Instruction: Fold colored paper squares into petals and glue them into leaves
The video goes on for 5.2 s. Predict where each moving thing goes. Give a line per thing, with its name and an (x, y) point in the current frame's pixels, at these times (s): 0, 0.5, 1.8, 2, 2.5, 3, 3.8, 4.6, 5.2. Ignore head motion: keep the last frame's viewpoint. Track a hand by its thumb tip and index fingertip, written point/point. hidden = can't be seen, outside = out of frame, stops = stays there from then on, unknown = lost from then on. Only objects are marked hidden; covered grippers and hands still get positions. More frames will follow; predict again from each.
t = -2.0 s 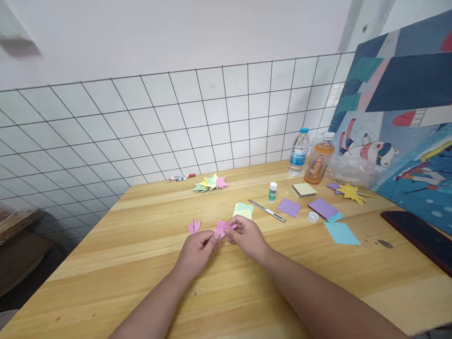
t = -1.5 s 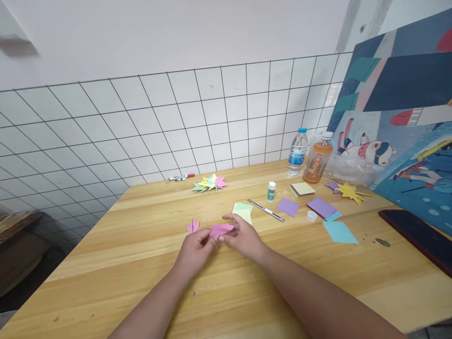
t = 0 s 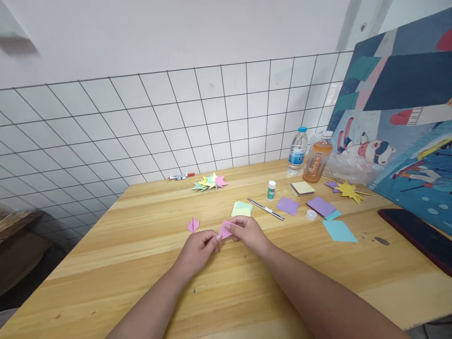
pink paper square: (225, 230) (225, 228) (221, 229) (216, 229) (224, 224) (223, 225) (224, 234) (218, 227) (221, 227)
left hand: (220, 235)/(218, 250) (220, 234)/(219, 248) (219, 236)/(216, 246) (213, 234)/(209, 245) (219, 236)/(219, 241) (213, 227)/(220, 231) (217, 231)/(223, 229) (220, 233)/(220, 225) (222, 235)/(225, 235)
right hand: (225, 225)/(226, 229) (225, 222)/(233, 228) (224, 232)/(229, 235) (232, 219)/(237, 223) (227, 227)/(229, 231) (226, 228)/(228, 231) (236, 232)/(224, 235) (229, 237)/(220, 233) (226, 227)/(228, 228)

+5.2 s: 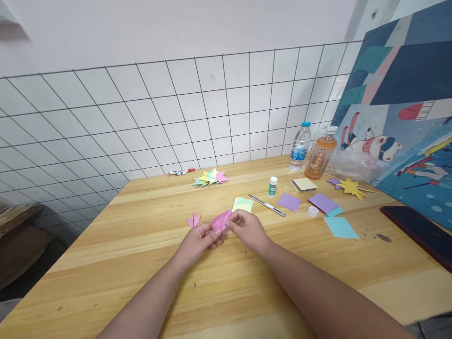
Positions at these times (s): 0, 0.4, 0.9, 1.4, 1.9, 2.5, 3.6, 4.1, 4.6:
pink paper square: (221, 222) (221, 222) (222, 221) (220, 221) (219, 222) (226, 228) (230, 233) (229, 236) (226, 232)
right hand: (227, 222)/(229, 224) (228, 222)/(228, 223) (230, 221)/(229, 223) (228, 223)/(228, 209) (226, 221)/(228, 225) (226, 230)/(228, 227) (232, 224)/(222, 223) (226, 230)/(225, 233) (229, 224)/(229, 227)

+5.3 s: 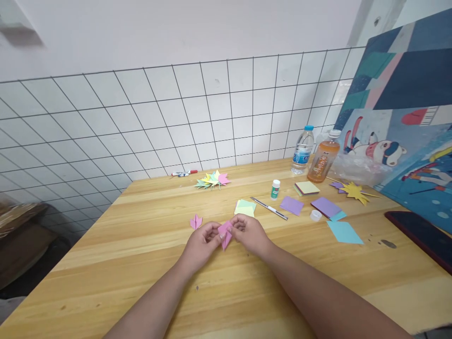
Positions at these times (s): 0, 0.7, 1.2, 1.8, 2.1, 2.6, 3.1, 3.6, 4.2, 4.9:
left hand: (225, 234)/(226, 234) (225, 234)/(226, 231) (225, 231)/(224, 242) (225, 236)/(221, 246) (226, 236)/(227, 242) (222, 227)/(222, 232) (224, 230)/(225, 233) (224, 231)/(225, 237) (227, 238)/(230, 222) (219, 235)/(220, 226)
right hand: (228, 229)/(229, 228) (231, 230)/(230, 227) (230, 232)/(229, 235) (227, 231)/(229, 232) (228, 229)/(230, 231) (230, 232)/(224, 220) (232, 233)/(223, 221) (233, 228)/(225, 229) stops

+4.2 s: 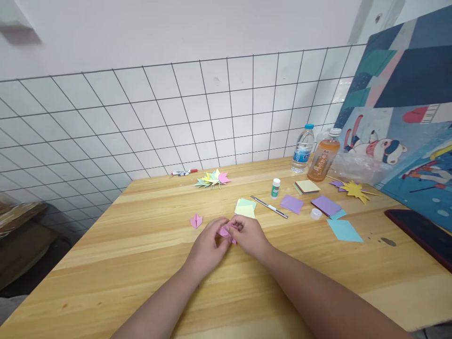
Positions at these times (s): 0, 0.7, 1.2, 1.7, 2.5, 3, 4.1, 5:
left hand: (227, 236)/(230, 221) (219, 234)/(221, 224) (221, 234)/(223, 232) (219, 227)/(223, 225) (223, 227)/(220, 231) (223, 233)/(223, 226) (223, 226)/(222, 229) (225, 230)/(225, 235)
right hand: (228, 227)/(227, 230) (230, 226)/(227, 229) (227, 230)/(226, 234) (231, 222)/(231, 226) (225, 230)/(224, 230) (232, 220)/(234, 223) (228, 230)/(228, 231) (234, 230)/(226, 229)

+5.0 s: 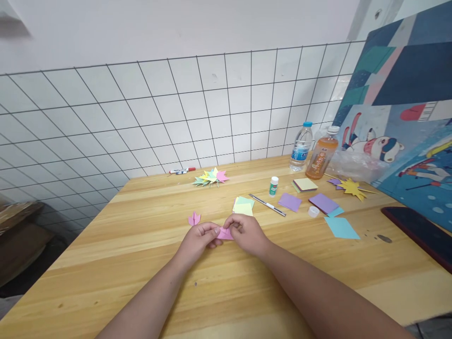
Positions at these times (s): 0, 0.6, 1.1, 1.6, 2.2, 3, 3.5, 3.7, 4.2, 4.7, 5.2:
pink paper square: (225, 234) (227, 235) (223, 224) (221, 226) (219, 221) (223, 224) (226, 228) (226, 228) (219, 224) stops
left hand: (222, 229)/(223, 233) (225, 234)/(227, 238) (220, 225)/(221, 229) (222, 229)/(220, 235) (220, 228)/(221, 233) (225, 232)/(223, 238) (223, 231)/(226, 236) (221, 230)/(226, 232) (220, 225)/(219, 226) stops
right hand: (232, 228)/(224, 227) (226, 229)/(226, 231) (223, 227)/(224, 228) (229, 225)/(227, 219) (225, 231)/(222, 231) (226, 228)/(226, 212) (224, 228)/(224, 230) (229, 228)/(224, 230) (233, 229)/(222, 216) (227, 227)/(218, 227) (227, 229)/(220, 231)

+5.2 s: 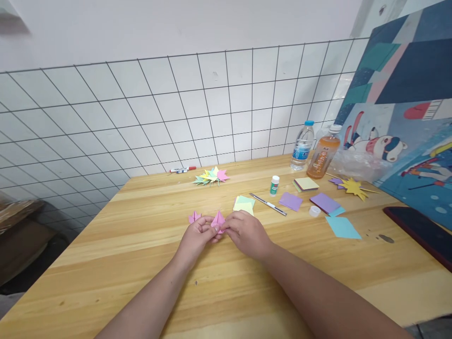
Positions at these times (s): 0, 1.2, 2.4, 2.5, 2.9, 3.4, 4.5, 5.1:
right hand: (227, 228)/(220, 230) (227, 229)/(222, 229) (228, 227)/(224, 217) (227, 227)/(224, 215) (226, 225)/(224, 225) (225, 228)/(222, 225) (228, 229)/(221, 231) (226, 231)/(217, 226)

